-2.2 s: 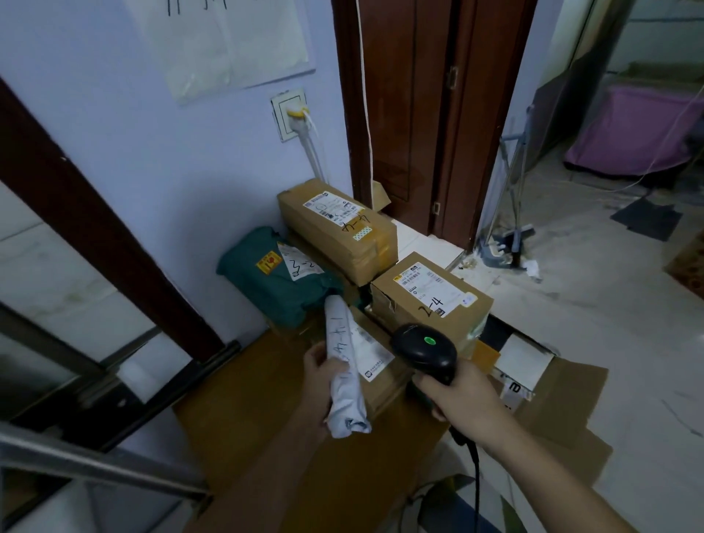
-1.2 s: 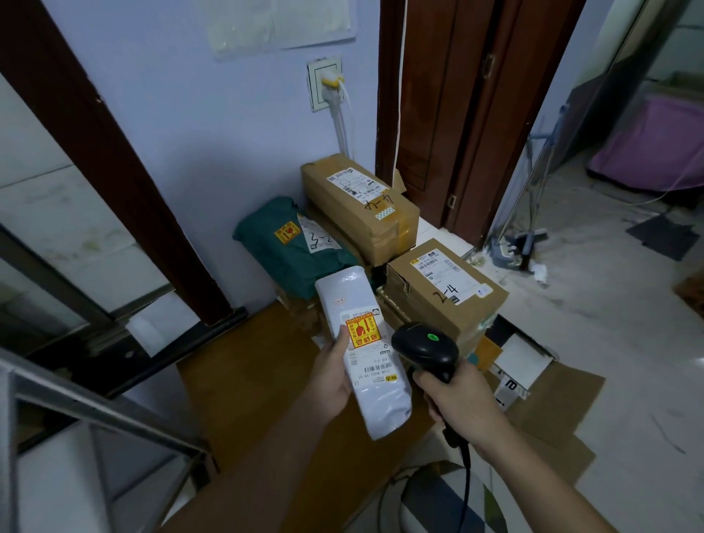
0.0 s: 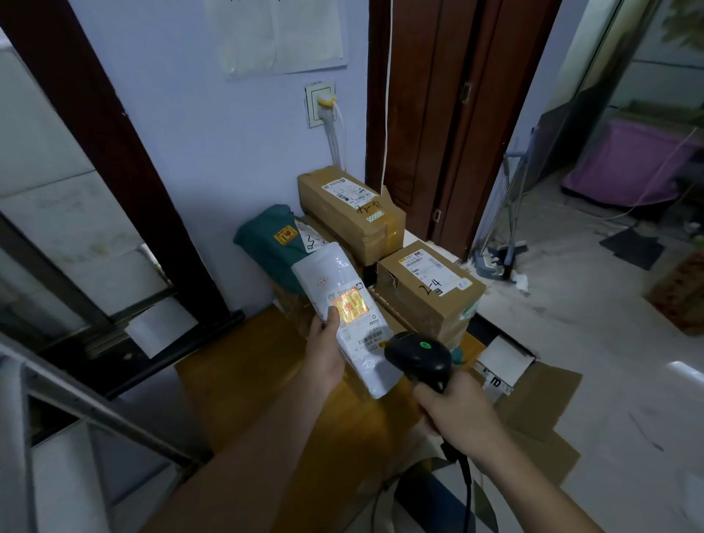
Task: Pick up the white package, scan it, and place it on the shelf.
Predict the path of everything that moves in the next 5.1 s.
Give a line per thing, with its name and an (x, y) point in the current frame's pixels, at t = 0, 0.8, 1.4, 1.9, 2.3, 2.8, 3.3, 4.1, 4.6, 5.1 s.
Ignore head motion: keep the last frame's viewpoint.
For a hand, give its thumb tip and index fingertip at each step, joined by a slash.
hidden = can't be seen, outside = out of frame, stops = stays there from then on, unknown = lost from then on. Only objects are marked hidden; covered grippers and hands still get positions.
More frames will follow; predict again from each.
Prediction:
white plastic package: (349, 319) (324, 360) outside hidden hidden hidden hidden hidden hidden hidden
black handheld barcode scanner: (420, 359) (423, 417) outside hidden hidden hidden hidden hidden hidden hidden
left hand: (339, 310)/(335, 303) (316, 321)/(324, 316) (193, 517)/(227, 488) unknown
right hand: (416, 391)/(419, 402) (409, 454)/(418, 466) outside unknown

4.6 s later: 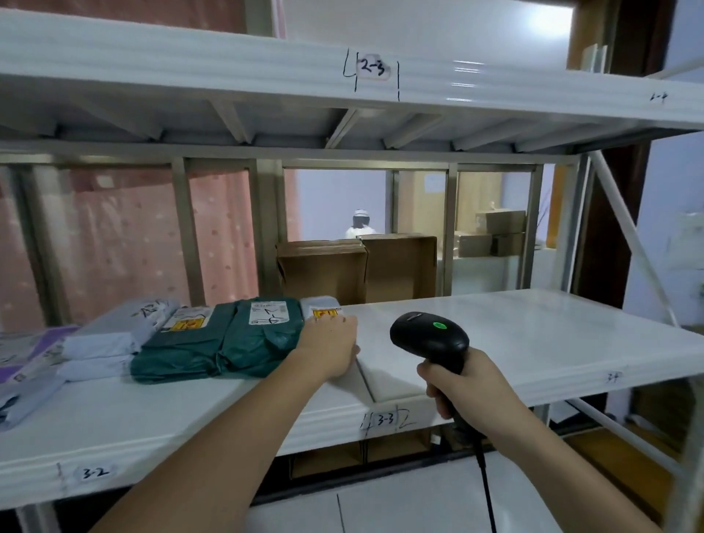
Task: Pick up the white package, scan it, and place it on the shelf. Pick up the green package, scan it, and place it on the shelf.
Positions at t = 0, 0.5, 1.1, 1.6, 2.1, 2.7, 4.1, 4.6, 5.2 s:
white plastic package: (323, 313) (346, 335) hidden hidden hidden hidden hidden hidden hidden
green plastic package: outside outside outside outside outside outside (700, 365) outside outside
black handheld barcode scanner: (431, 341) outside outside outside outside outside outside outside outside
left hand: (356, 344)/(352, 330) (589, 388)/(564, 357) outside outside outside outside (682, 369)/(685, 373) outside outside/(680, 372)
right hand: (423, 368)/(429, 383) (691, 466)/(694, 474) outside outside outside outside outside outside outside

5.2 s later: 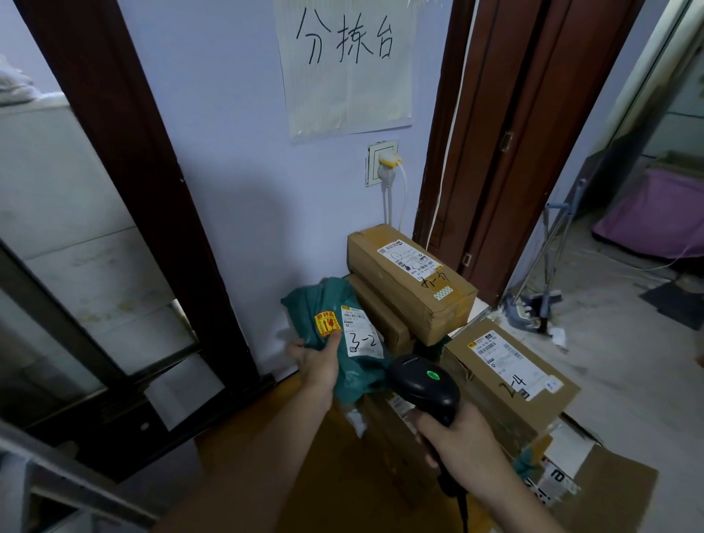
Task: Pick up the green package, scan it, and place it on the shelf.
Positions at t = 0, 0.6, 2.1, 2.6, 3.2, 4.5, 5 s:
green plastic package: (339, 335) (339, 331) (345, 344) (343, 346) (339, 349) outside hidden
black handheld barcode scanner: (425, 388) (429, 387) (415, 394) (412, 392) (407, 391) hidden hidden
left hand: (339, 331)/(312, 341) (313, 328)/(319, 332) (356, 390)/(339, 357) (357, 394)/(339, 358) (357, 398)/(336, 360) outside unknown
right hand: (410, 416)/(410, 414) (414, 412)/(416, 416) (404, 423)/(415, 446) (400, 420)/(406, 440) (395, 422)/(399, 432) unknown

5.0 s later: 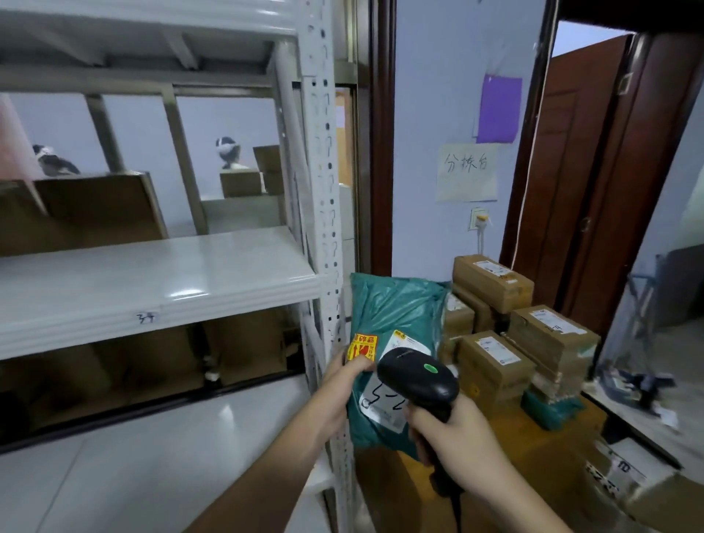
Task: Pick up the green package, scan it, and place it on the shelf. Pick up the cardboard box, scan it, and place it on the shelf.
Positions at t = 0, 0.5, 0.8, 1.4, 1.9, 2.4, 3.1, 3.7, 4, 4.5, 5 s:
green plastic package: (394, 352) (167, 351) outside outside outside outside outside hidden hidden hidden hidden
black handheld barcode scanner: (420, 381) (233, 377) (87, 374) outside outside outside outside (292, 425) (446, 443) (512, 383) (549, 344)
left hand: (377, 368)/(374, 351) (142, 374)/(142, 352) outside outside outside outside outside (296, 344)/(317, 315) (402, 372)/(411, 346) (464, 358)/(465, 340) (494, 347)/(488, 335)
right hand: (408, 415)/(412, 428) (219, 417)/(226, 434) (71, 418)/(86, 438) outside outside outside outside (264, 453)/(268, 472) (415, 465)/(418, 477) (491, 403)/(499, 408) (534, 358)/(538, 363)

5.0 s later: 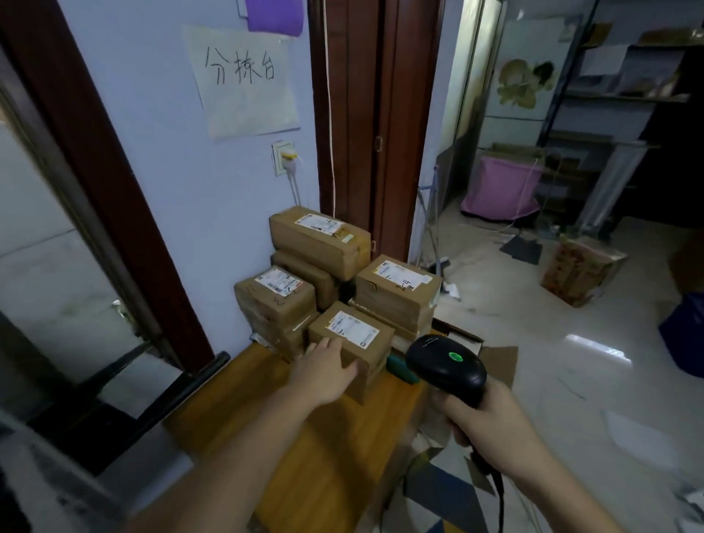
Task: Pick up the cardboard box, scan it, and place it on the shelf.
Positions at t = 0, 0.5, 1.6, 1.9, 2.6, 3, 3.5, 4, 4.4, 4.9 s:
small cardboard box with white label: (352, 341) (350, 338) hidden hidden (357, 337) (335, 322) (326, 328) (307, 433) outside hidden
black handheld barcode scanner: (449, 369) (424, 320) (402, 329) (389, 327) (394, 323) (405, 315) (429, 379) outside hidden hidden
left hand: (360, 359)/(345, 336) (372, 335)/(328, 340) unknown
right hand: (439, 402)/(445, 407) (420, 340)/(426, 344) (404, 348)/(412, 352) (390, 345)/(399, 345) (397, 343)/(404, 345) (406, 337)/(411, 341) (419, 409)/(422, 409) outside unknown

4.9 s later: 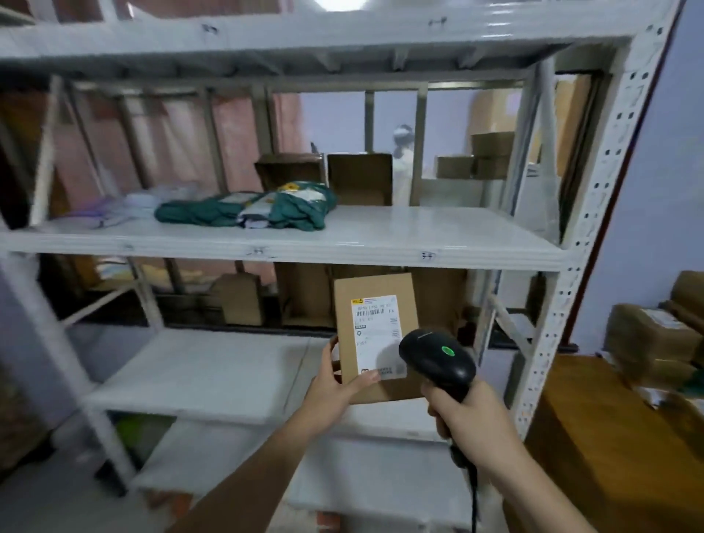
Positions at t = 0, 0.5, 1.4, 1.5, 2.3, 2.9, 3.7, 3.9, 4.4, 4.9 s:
small cardboard box with white label: (377, 336) (109, 377) (69, 333) (68, 331) (125, 330) (136, 336) (138, 315) (138, 315) hidden hidden
black handheld barcode scanner: (440, 363) (148, 376) (106, 324) (105, 324) (133, 324) (127, 329) (135, 328) (133, 330) (99, 395) (130, 495)
left hand: (381, 372)/(346, 336) (108, 416)/(77, 384) (69, 358)/(42, 353) (68, 353)/(48, 354) (126, 338)/(124, 349) (128, 353)/(118, 359) (139, 333)/(142, 339) (148, 334)/(153, 338) (177, 356)/(211, 355) (251, 451)/(298, 445)
right hand: (427, 388)/(431, 399) (131, 405)/(138, 416) (98, 341)/(103, 346) (96, 340)/(101, 345) (124, 335)/(126, 334) (116, 339)/(117, 339) (124, 338)/(121, 342) (118, 342)/(112, 347) (88, 402)/(83, 408) (117, 505)/(104, 508)

